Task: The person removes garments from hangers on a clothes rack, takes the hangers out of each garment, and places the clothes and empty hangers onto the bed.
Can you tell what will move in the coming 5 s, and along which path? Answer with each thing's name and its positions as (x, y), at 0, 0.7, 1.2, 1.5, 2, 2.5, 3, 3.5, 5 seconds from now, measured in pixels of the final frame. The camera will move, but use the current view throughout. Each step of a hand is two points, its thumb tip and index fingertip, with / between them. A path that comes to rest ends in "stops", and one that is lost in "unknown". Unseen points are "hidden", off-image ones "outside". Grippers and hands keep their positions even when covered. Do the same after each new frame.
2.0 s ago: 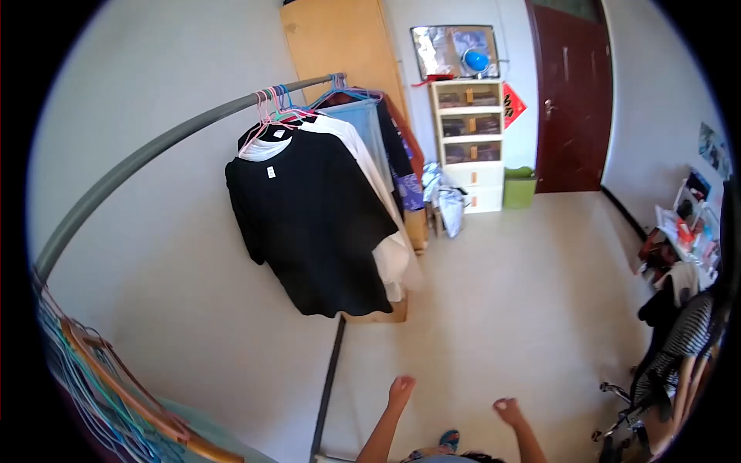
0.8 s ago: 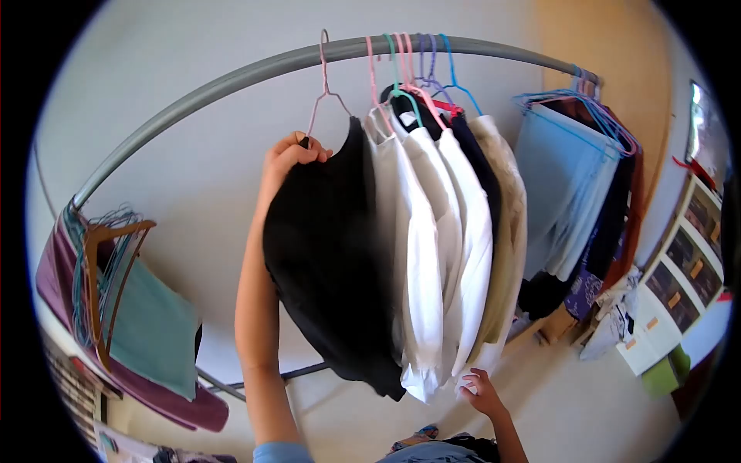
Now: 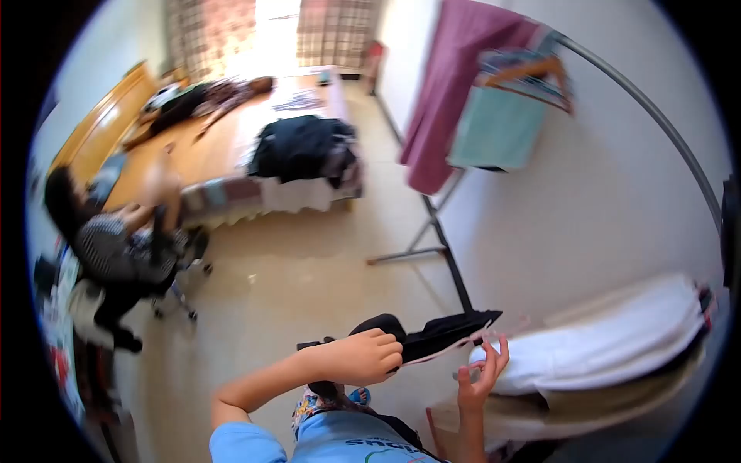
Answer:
plain black T-shirt: (423, 336) (271, 246) (267, 202) (268, 169) (278, 125) (288, 133) (289, 149) stops
thin pale pink hanger: (469, 339) (252, 240) (267, 142) (285, 109) (328, 72) (349, 71) (299, 77) hidden hidden
left hand: (391, 371)/(390, 363) (204, 275)/(204, 272) (234, 164)/(235, 161) (248, 126)/(252, 119) (247, 88)/(243, 86) (273, 89)/(271, 88) (264, 156)/(264, 160) (277, 150)/(279, 153) (503, 325)/(508, 326)
right hand: (461, 369)/(488, 341) (263, 226)/(266, 235) (277, 142)/(280, 149) (292, 116)/(297, 123) (339, 61)/(333, 70) (363, 48)/(359, 53) (312, 75)/(317, 76) (275, 141)/(276, 144) (392, 383)/(394, 381)

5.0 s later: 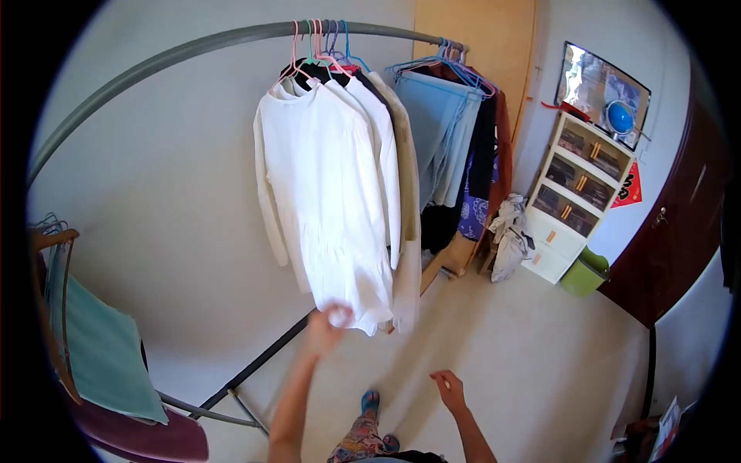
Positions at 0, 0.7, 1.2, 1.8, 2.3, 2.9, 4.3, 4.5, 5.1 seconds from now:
white ruffled dress: (324, 203) (307, 181) (274, 203) (374, 446) outside outside hidden hidden hidden
pink plastic hanger: (295, 69) (281, 77) (195, 109) (340, 441) outside outside hidden hidden hidden
left hand: (349, 318)/(348, 313) (279, 114)/(274, 105) (176, 137)/(180, 124) outside outside unknown
right hand: (439, 376)/(434, 376) (383, 291)/(381, 290) (414, 308)/(410, 310) (333, 449)/(315, 437) outside unknown

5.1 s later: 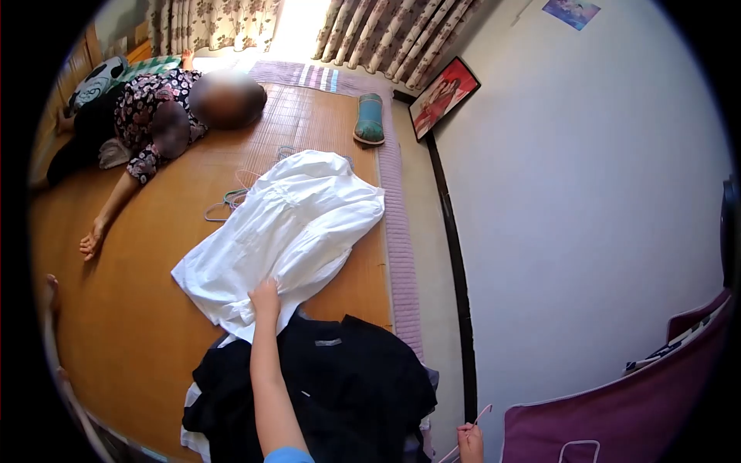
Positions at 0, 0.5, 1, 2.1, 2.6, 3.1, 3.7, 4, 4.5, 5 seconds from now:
white ruffled dress: (284, 237) (185, 351) outside (290, 408) stops
pink plastic hanger: (465, 438) (449, 442) (418, 428) (309, 243) (310, 273) (310, 273) hidden hidden hidden hidden
right hand: (463, 431)/(460, 429) (495, 419)/(489, 417) (492, 423)/(482, 412) (323, 250)/(353, 231) (306, 284)/(319, 250) (394, 433)/(401, 409) outside unknown

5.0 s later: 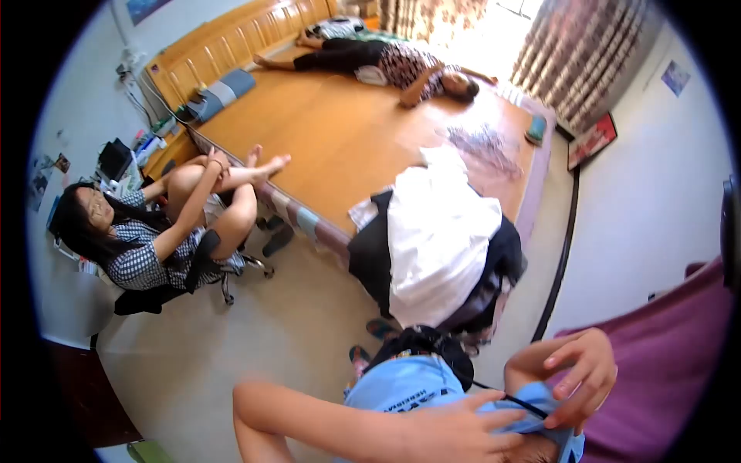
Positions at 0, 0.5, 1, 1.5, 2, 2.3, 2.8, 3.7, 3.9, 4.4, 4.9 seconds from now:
white sweatshirt: hidden hidden hidden hidden hidden hidden hidden outside outside (226, 414) (291, 393)
green plastic hanger: hidden hidden hidden hidden hidden hidden hidden outside outside (209, 455) (189, 351)
left hand: outside/(500, 459) (447, 393)/(456, 371) outside unknown
right hand: (579, 423)/(562, 418) (478, 297)/(454, 297) outside unknown

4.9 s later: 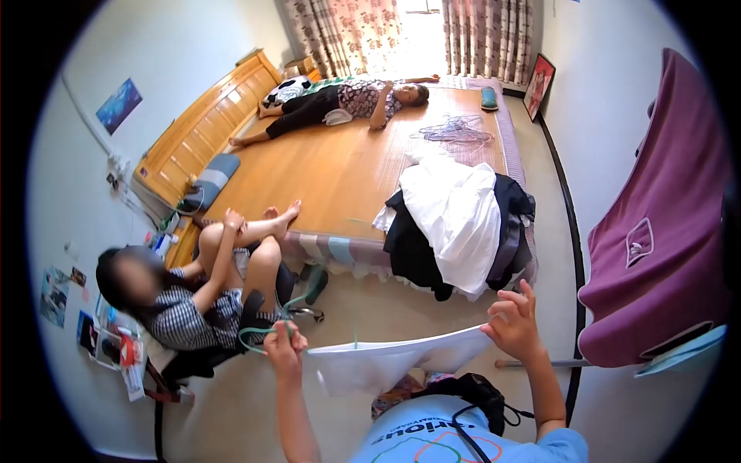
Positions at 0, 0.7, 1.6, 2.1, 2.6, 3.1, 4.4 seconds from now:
white sweatshirt: (394, 359) (506, 269) (513, 158) (478, 189) (470, 212) stops
green plastic hanger: (284, 341) (308, 190) (465, 147) stops
left hand: (279, 323)/(294, 330) (305, 145)/(310, 151) (462, 93)/(452, 98) (424, 223)/(422, 228) (428, 222)/(429, 224) (473, 373)/(481, 376) unknown
right hand: (478, 328)/(494, 325) (527, 177)/(542, 183) (494, 54)/(505, 65) (472, 117)/(476, 119) (451, 211)/(451, 210) (428, 365)/(426, 363) unknown

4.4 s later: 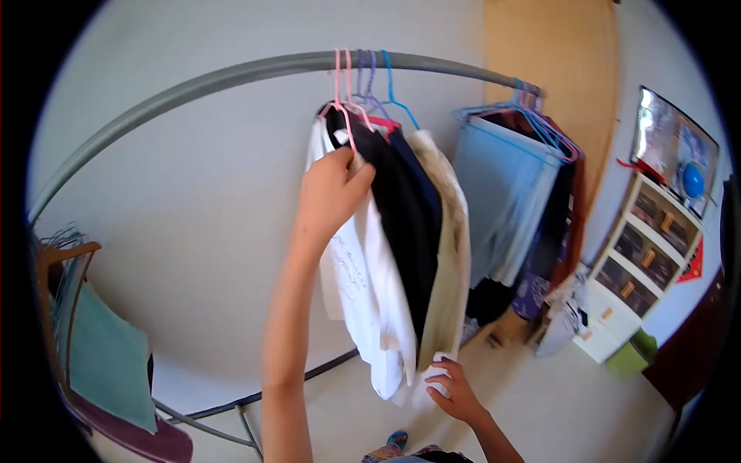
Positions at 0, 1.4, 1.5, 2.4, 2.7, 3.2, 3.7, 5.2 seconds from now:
white printed shirt: (365, 272) outside outside hidden hidden hidden hidden hidden

